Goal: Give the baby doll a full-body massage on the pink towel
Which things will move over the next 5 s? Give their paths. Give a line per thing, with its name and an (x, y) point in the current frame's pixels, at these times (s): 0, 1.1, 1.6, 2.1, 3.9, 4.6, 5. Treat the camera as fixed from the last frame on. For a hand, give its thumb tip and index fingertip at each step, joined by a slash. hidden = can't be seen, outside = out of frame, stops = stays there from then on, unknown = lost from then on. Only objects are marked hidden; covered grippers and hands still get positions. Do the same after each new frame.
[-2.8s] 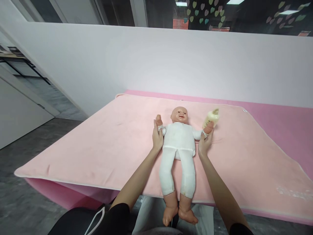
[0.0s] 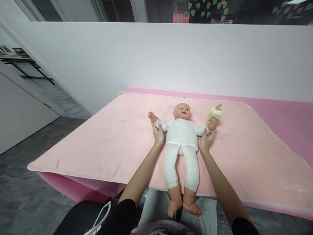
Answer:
left hand: (160, 124)/(151, 118) (162, 125)/(156, 117) (168, 129)/(169, 120) (160, 124)/(151, 118) (166, 125)/(162, 116) (168, 128)/(167, 124) (165, 129)/(162, 129)
right hand: (206, 130)/(215, 125) (203, 130)/(210, 123) (198, 132)/(200, 123) (208, 131)/(217, 126) (200, 129)/(204, 121) (198, 128)/(197, 124) (204, 131)/(203, 130)

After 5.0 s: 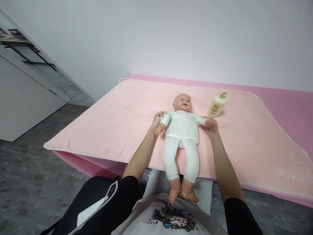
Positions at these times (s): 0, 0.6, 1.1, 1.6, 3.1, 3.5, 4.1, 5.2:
left hand: (166, 116)/(163, 116) (168, 113)/(167, 106) (169, 114)/(169, 110) unknown
right hand: (205, 120)/(204, 118) (199, 117)/(197, 114) (198, 116)/(195, 118) (202, 121)/(201, 121) (198, 118)/(199, 117) (201, 122)/(202, 121) (199, 123)/(201, 121) (199, 122)/(200, 119)

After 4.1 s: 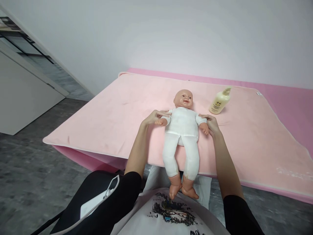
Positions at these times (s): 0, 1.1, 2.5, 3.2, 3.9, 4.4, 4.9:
left hand: (166, 123)/(170, 117) (168, 114)/(164, 112) (168, 113)/(165, 110) (169, 109)/(166, 115) (168, 109)/(167, 107) (169, 117)/(165, 116) (168, 115)/(165, 113)

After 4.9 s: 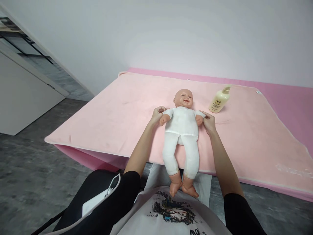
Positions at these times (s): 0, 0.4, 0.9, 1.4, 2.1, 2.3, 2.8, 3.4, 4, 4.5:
left hand: (168, 114)/(165, 112) (169, 109)/(168, 106) unknown
right hand: (200, 117)/(199, 113) (198, 114)/(200, 118) (198, 113)/(200, 118) (199, 119)/(199, 117) (200, 117)/(197, 113) (199, 116)/(198, 117) (198, 113)/(200, 120) (199, 120)/(199, 118) (201, 116)/(200, 114) (198, 114)/(197, 116)

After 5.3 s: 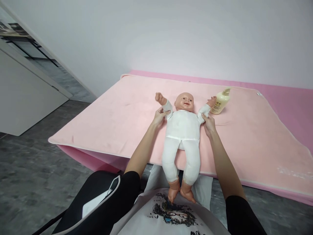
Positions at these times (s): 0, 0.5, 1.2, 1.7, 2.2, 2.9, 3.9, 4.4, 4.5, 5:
left hand: (171, 112)/(169, 108) (169, 118)/(168, 115) (165, 107)/(163, 101) (152, 104)/(151, 105) (146, 106)/(146, 108) (139, 106)/(146, 109) (137, 108)/(145, 111) (133, 112)/(145, 111) (134, 113)/(145, 111) (140, 109)/(146, 109)
right hand: (202, 114)/(201, 114) (203, 118)/(203, 119) (207, 114)/(209, 114) (215, 114)/(216, 111) (228, 116)/(230, 118) (230, 115)/(229, 116) (236, 117)/(229, 116) stops

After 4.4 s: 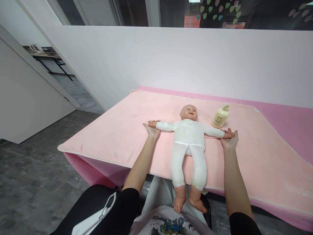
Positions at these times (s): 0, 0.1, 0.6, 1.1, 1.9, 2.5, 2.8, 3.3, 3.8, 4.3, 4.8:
left hand: (141, 123)/(152, 123) (142, 124)/(153, 122) (148, 121)/(153, 121) unknown
right hand: (238, 130)/(231, 130) (238, 131)/(231, 130) (238, 132)/(231, 130) (238, 132)/(231, 130) (236, 132)/(231, 130) (235, 132)/(231, 130) (235, 132)/(231, 130) (242, 133)/(237, 133) (250, 137)/(248, 136) (228, 127)/(224, 125) (224, 128)/(221, 125)

